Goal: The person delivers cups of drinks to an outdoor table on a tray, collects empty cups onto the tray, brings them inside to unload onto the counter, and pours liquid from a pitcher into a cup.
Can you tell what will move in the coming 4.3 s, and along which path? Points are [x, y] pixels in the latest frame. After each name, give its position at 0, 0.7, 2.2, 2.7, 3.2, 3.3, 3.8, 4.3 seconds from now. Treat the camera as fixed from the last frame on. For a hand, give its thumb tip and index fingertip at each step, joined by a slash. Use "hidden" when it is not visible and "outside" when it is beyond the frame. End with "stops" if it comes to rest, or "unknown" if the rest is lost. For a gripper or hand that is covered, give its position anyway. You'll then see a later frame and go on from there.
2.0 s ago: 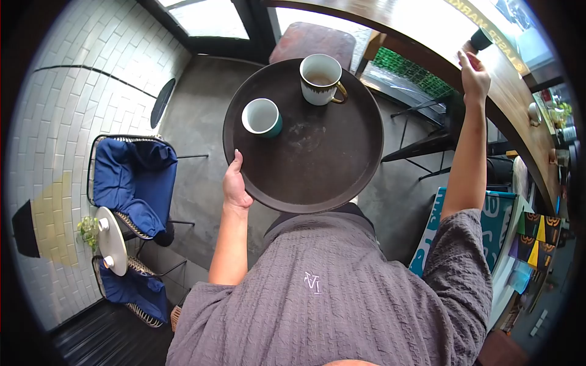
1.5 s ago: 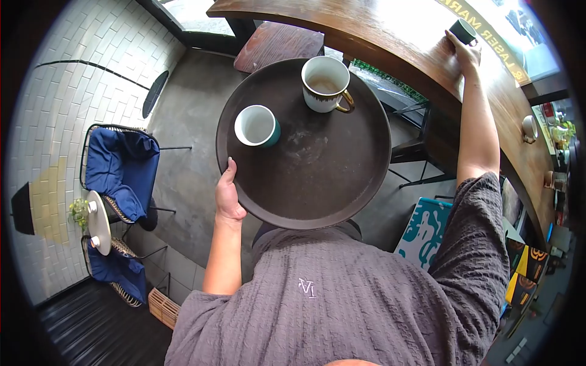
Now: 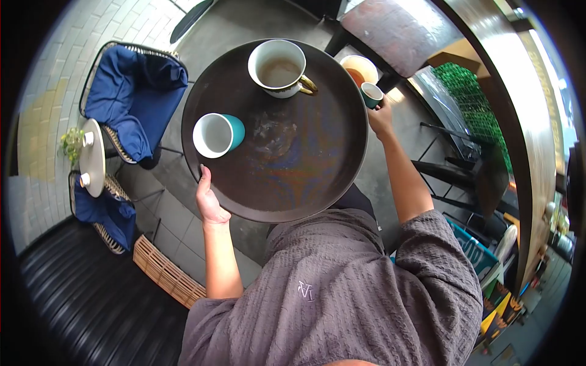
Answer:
round dark brown serving tray: [275, 131] [272, 104] [230, 123] [225, 143] [228, 199] [223, 224] [231, 333] [257, 362]
teal cup with white interior: [218, 135] [223, 125] [181, 126] [174, 153] [180, 215] [181, 242] [218, 345] outside
large white mug with black pattern and gold handle: [277, 69] [252, 59] [209, 57] [203, 74] [188, 136] [177, 170] [186, 331] outside
teal cup with white interior: [371, 95] [363, 71] [245, 122] [242, 156] [246, 221] [242, 247] [234, 341] outside
left hand: [204, 164]/[218, 154] [221, 147]/[230, 137] [178, 169]/[192, 153] [173, 192]/[186, 175] [192, 247]/[195, 232] [196, 269]/[198, 252] [240, 354]/[240, 345] outside
right hand: [358, 100]/[371, 88] [368, 64]/[359, 69] [258, 142]/[241, 66] [244, 44]/[242, 45] [219, 108]/[222, 95] [203, 143]/[205, 125] [180, 317]/[177, 304] [222, 364]/[221, 359]

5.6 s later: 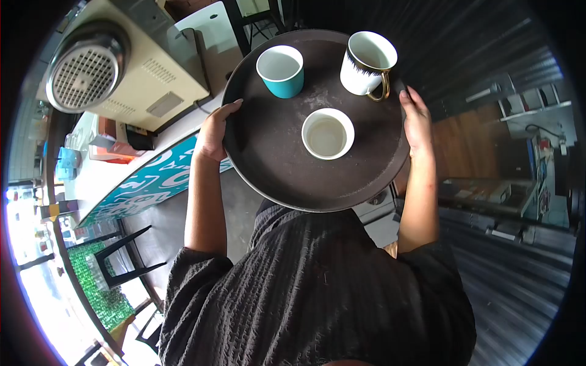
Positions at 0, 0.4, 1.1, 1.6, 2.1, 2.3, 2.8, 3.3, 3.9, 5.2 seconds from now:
round dark brown serving tray: [316, 121] [315, 52] outside outside outside outside outside outside [158, 16] [119, 97]
teal cup with white interior: [281, 70] [285, 7] outside outside outside outside outside outside [135, 17] [107, 103]
large white mug with black pattern and gold handle: [368, 63] outside outside outside outside outside outside outside [140, 7] [100, 107]
teal cup with white interior: [328, 134] [329, 56] outside outside outside outside outside outside [159, 4] [114, 83]
left hand: [237, 98]/[250, 100] [248, 34]/[256, 36] outside outside outside outside outside outside/[166, 2] [139, 25]/[138, 31] [118, 97]/[122, 101]
right hand: [403, 88]/[402, 83] [378, 14]/[375, 15] outside outside outside outside outside outside outside/[148, 3] [99, 100]/[99, 105]

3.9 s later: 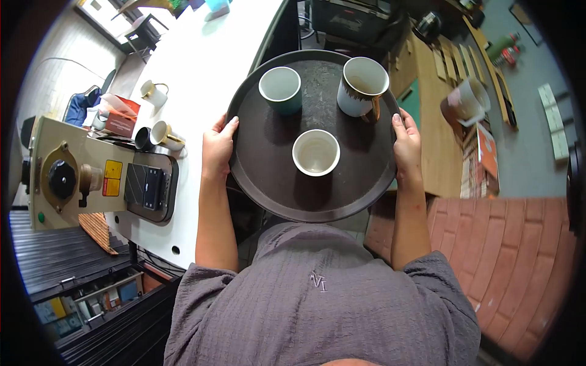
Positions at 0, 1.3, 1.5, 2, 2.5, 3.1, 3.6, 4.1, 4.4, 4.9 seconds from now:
round dark brown serving tray: [313, 135] [238, 50] [235, 49] [230, 50] [227, 50] [225, 46] stops
teal cup with white interior: [281, 90] [207, 44] [206, 44] [202, 44] [200, 42] [198, 37] [198, 37] [189, 48] [181, 88] [189, 148]
large white mug with black pattern and gold handle: [363, 86] [232, 18] [229, 18] [226, 18] [225, 18] [222, 13] [221, 12] [198, 6] [167, 26] [159, 92]
teal cup with white interior: [316, 153] [245, 43] [242, 43] [235, 42] [231, 42] [230, 36] stops
left hand: [237, 114]/[238, 108] [200, 69]/[194, 77] [199, 68]/[192, 76] [193, 69]/[185, 75] [190, 66]/[181, 72] [190, 66]/[183, 72] [204, 41]/[184, 41] [199, 41]/[182, 51] [189, 79]/[172, 92] [195, 136]/[181, 151]
right hand: [398, 112]/[391, 105] [253, 10]/[252, 10] [249, 10]/[249, 10] [246, 12]/[245, 11] [246, 14]/[245, 12] [239, 6]/[239, 5] [231, 15]/[231, 18] [209, 5]/[209, 9] [179, 20]/[179, 26] [168, 85]/[173, 89]

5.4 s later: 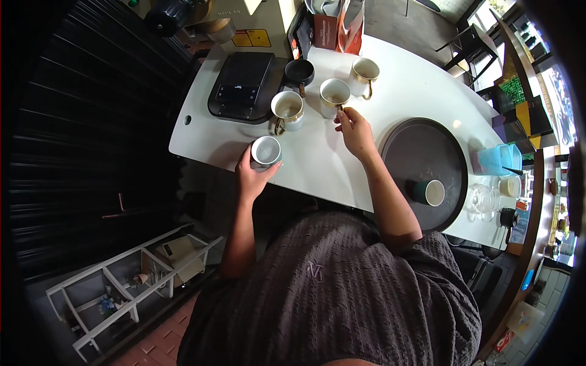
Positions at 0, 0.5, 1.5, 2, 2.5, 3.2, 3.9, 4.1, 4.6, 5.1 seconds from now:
teal cup with white interior: [270, 151] [266, 148] [261, 142] stops
large white mug with black pattern and gold handle: [334, 97] [333, 96] [333, 96] [333, 96] [333, 96] [333, 96] [329, 102] [324, 106] [318, 111] [312, 110]
teal cup with white interior: [429, 192] [429, 192] [429, 192] [429, 192] [429, 192] [434, 149] [371, 87] [357, 86] [340, 83] [331, 81]
white mug with gold rim and handle: [363, 74] [363, 74] [339, 51] stops
right hand: [340, 110]/[338, 115] [372, 94]/[379, 95] [347, 62]/[349, 62] [412, 79]/[420, 76] [444, 202]/[451, 173] [433, 161]/[443, 134] [370, 97]/[375, 72] [356, 96]/[360, 72] [340, 94]/[344, 68] [340, 93]/[349, 67]

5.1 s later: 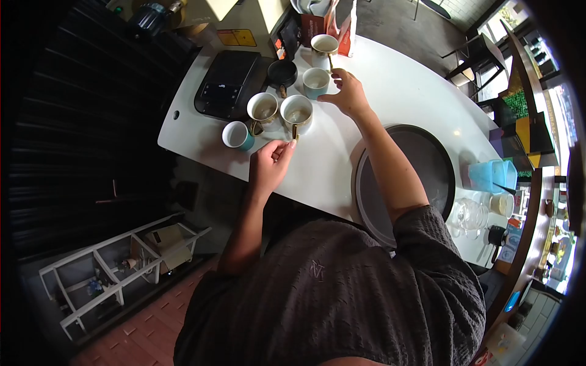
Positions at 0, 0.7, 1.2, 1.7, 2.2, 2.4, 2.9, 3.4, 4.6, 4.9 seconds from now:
round dark brown serving tray: [405, 186] [406, 186] [406, 185] [340, 213] [261, 318] [254, 339] stops
left hand: [293, 143]/[289, 145] [378, 152]/[368, 139] [368, 147]/[360, 139] [273, 248]/[257, 237] [240, 353]/[233, 349] outside outside [271, 365]/[272, 359] stops
right hand: [319, 96]/[332, 69] [449, 213]/[458, 213] [451, 212]/[453, 211] [418, 198]/[421, 194] [289, 291]/[290, 281] [261, 316]/[257, 310] [221, 324]/[214, 321] [217, 325]/[212, 324] [223, 329]/[215, 328] [224, 329]/[216, 327]

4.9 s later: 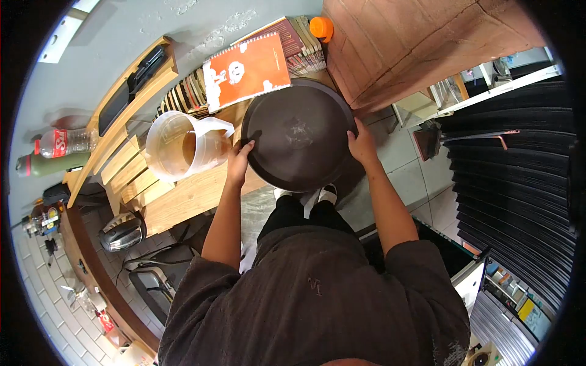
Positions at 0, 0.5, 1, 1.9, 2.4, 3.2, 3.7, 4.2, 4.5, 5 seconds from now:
left hand: [251, 140]/[253, 137] [251, 149]/[245, 143] [248, 195]/[252, 192] [178, 330]/[182, 328] [194, 347]/[189, 345] outside outside outside [392, 358]/[401, 358] [401, 351]/[409, 344]
right hand: [350, 129]/[357, 116] [358, 143]/[362, 131] [347, 169]/[345, 164] [175, 302]/[180, 299] [157, 320]/[161, 317] [205, 354]/[208, 354] outside outside outside outside

